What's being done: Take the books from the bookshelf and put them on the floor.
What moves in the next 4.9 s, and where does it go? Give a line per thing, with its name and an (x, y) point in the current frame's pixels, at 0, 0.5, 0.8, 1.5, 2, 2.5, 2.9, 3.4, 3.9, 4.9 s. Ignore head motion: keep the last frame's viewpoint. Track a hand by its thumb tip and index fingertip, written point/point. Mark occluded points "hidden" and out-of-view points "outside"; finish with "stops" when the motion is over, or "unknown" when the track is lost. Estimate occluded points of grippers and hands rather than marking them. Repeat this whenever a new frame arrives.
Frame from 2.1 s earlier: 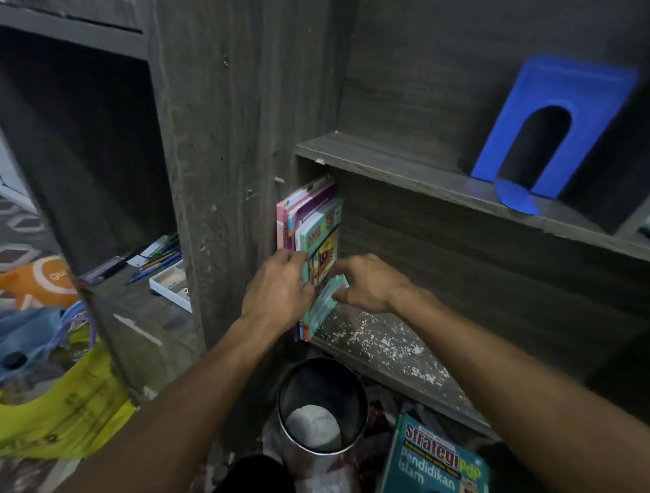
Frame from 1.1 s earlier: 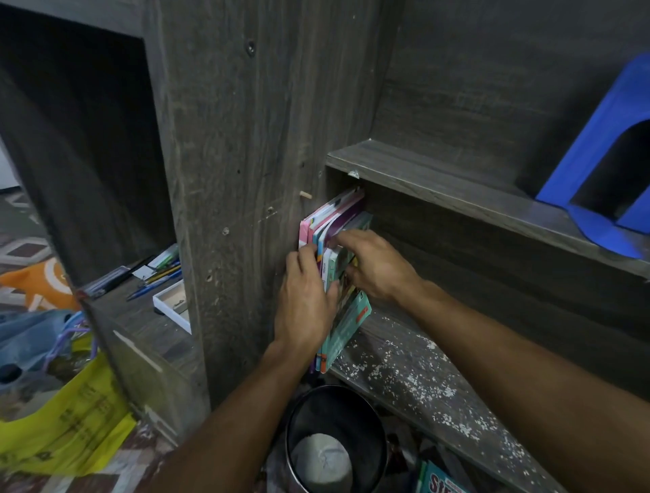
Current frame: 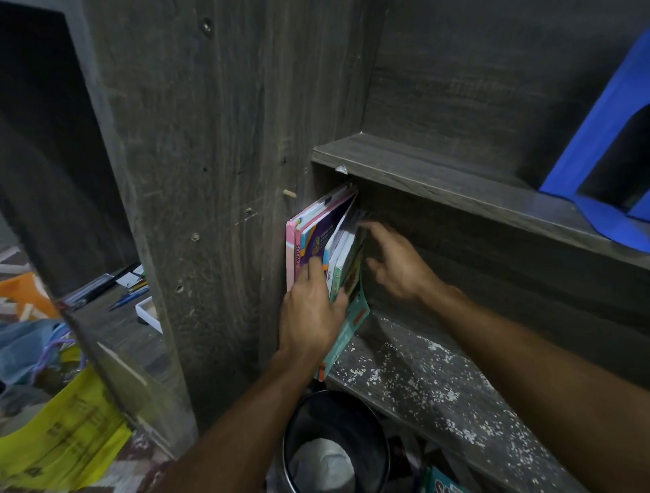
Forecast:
teal OMG workbook bundled with a purple book: (346, 283) (354, 285) (357, 289) (358, 295) (386, 302) (397, 309) (396, 309) (399, 311) (446, 362) outside
left hand: (346, 286)/(325, 267) (351, 301)/(337, 281) (349, 304)/(339, 283) (341, 299)/(324, 275) (349, 288)/(345, 249) (359, 295)/(354, 261) (354, 310)/(345, 295) (354, 308)/(348, 291) (387, 336)/(385, 297) outside
right hand: (369, 261)/(356, 223) (381, 252)/(373, 224) (379, 254)/(373, 228) (386, 253)/(381, 240) (430, 268)/(439, 257) (447, 288)/(453, 276) (433, 313)/(434, 305) (441, 318)/(443, 302) (505, 362)/(505, 337) outside

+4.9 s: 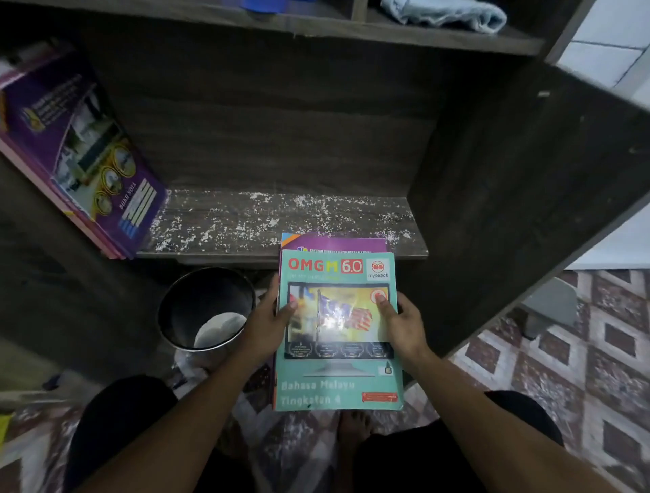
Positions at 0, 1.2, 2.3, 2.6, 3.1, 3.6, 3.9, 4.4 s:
teal OMG workbook bundled with a purple book: (337, 325) (323, 335) (324, 335) (324, 333) (311, 285) stops
left hand: (294, 299)/(285, 270) (291, 308)/(285, 300) (295, 319)/(282, 306) (294, 322)/(283, 309) (299, 308)/(300, 297) (252, 270)/(248, 253) (156, 253)/(156, 240) (31, 193)/(6, 158)
right hand: (377, 298)/(374, 295) (347, 305)/(347, 308) (351, 310)/(357, 306) (349, 304)/(353, 299) (326, 308)/(328, 298) (282, 278)/(283, 259) (203, 252)/(198, 226) (58, 183)/(49, 164)

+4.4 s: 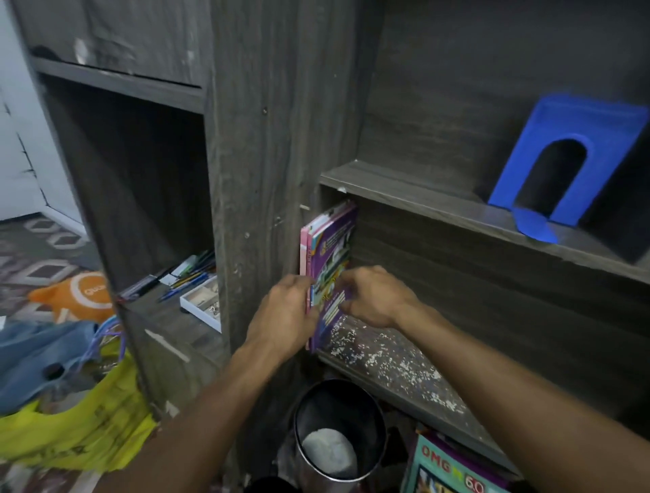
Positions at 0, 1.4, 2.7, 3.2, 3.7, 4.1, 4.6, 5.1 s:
stack of purple and pink Buku Nota notebooks: (328, 269) (332, 265) (334, 270) (339, 275) (367, 284) (371, 288) stops
left hand: (318, 305)/(314, 277) (331, 281)/(313, 256) (329, 274)/(320, 260) (327, 271)/(317, 260) (344, 267)/(339, 242) (348, 267)/(342, 250) (341, 282)/(334, 270) (336, 289)/(335, 277)
right hand: (335, 305)/(332, 287) (332, 245)/(318, 219) (346, 238)/(344, 216) (362, 233)/(362, 214) (400, 247)/(415, 233) (406, 255)/(420, 245) (401, 297)/(405, 282) (407, 295)/(406, 286)

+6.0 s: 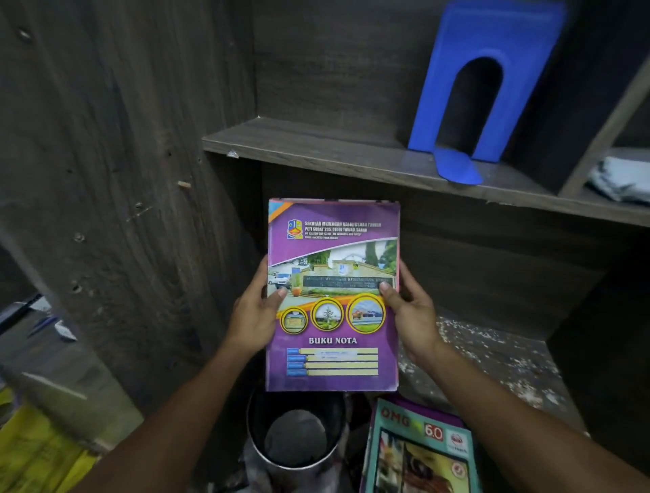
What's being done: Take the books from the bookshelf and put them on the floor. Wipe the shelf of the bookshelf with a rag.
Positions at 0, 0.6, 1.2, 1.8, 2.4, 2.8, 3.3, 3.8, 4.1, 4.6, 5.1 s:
stack of purple and pink Buku Nota notebooks: (332, 295) (421, 436) outside outside (430, 481) (429, 482) (429, 482) (430, 485) (433, 485) outside outside
left hand: (284, 287)/(277, 254) (350, 394)/(355, 358) outside/(387, 458) (389, 476)/(388, 452) (388, 442)/(384, 421) (390, 445)/(382, 425) (389, 448)/(382, 430) (391, 464)/(373, 431) (400, 460)/(383, 436) (447, 461)/(442, 442) (575, 381)/(577, 359)
right hand: (380, 288)/(391, 259) (468, 411)/(476, 377) outside outside/(478, 486) (466, 471)/(465, 472) (461, 472)/(465, 481) (473, 483)/(473, 483) (461, 483)/(468, 488) (460, 491)/(461, 489) (487, 481)/(495, 482) (621, 438)/(603, 387)

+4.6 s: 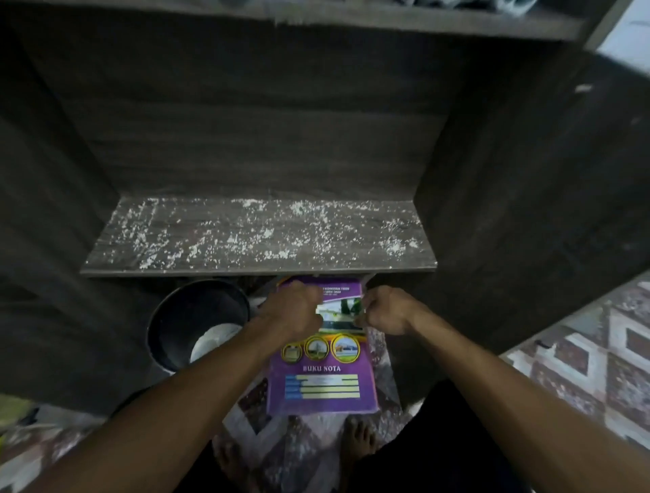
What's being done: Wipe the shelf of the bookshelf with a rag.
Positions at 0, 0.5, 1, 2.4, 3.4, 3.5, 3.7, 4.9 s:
light blue rag: (477, 4) (477, 4) (477, 4) outside outside outside outside (386, 186)
left hand: (320, 315)/(318, 303) (373, 205)/(380, 187) outside outside outside outside outside (381, 161)/(362, 127)
right hand: (351, 319)/(362, 318) (400, 240)/(400, 206) (490, 21)/outside (484, 23)/outside outside outside outside (413, 171)/(408, 149)

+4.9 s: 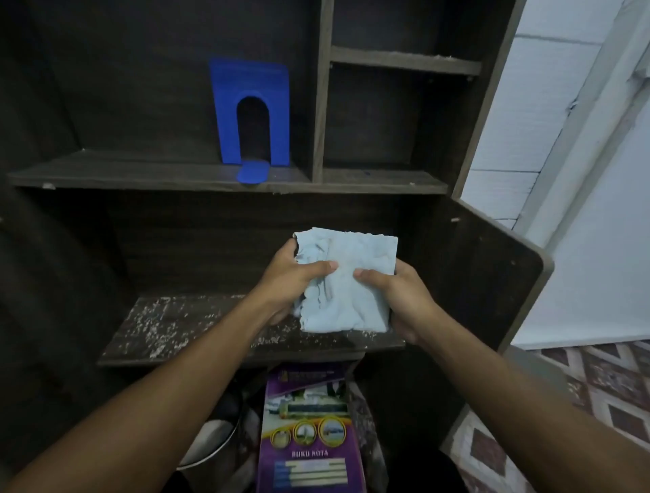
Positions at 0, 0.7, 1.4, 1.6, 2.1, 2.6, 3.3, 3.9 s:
light blue rag: (345, 281) (298, 349) (274, 370) (273, 374) (283, 355) (332, 299) (360, 311) (362, 312)
round metal bin with black interior: (210, 442) (210, 442) (210, 442) (187, 397) (193, 387) (198, 366) (211, 353) (209, 350)
left hand: (337, 266)/(325, 246) (259, 341)/(254, 333) (218, 467)/(213, 431) (205, 467)/(209, 455) (200, 448)/(203, 444) (194, 434)/(202, 433) (205, 429)/(211, 426) (202, 425)/(208, 424)
right hand: (356, 271)/(354, 258) (302, 338)/(303, 329) (280, 359)/(280, 351) (279, 362)/(278, 353) (288, 343)/(287, 337) (331, 287)/(343, 285) (361, 310)/(372, 306) (360, 311)/(375, 314)

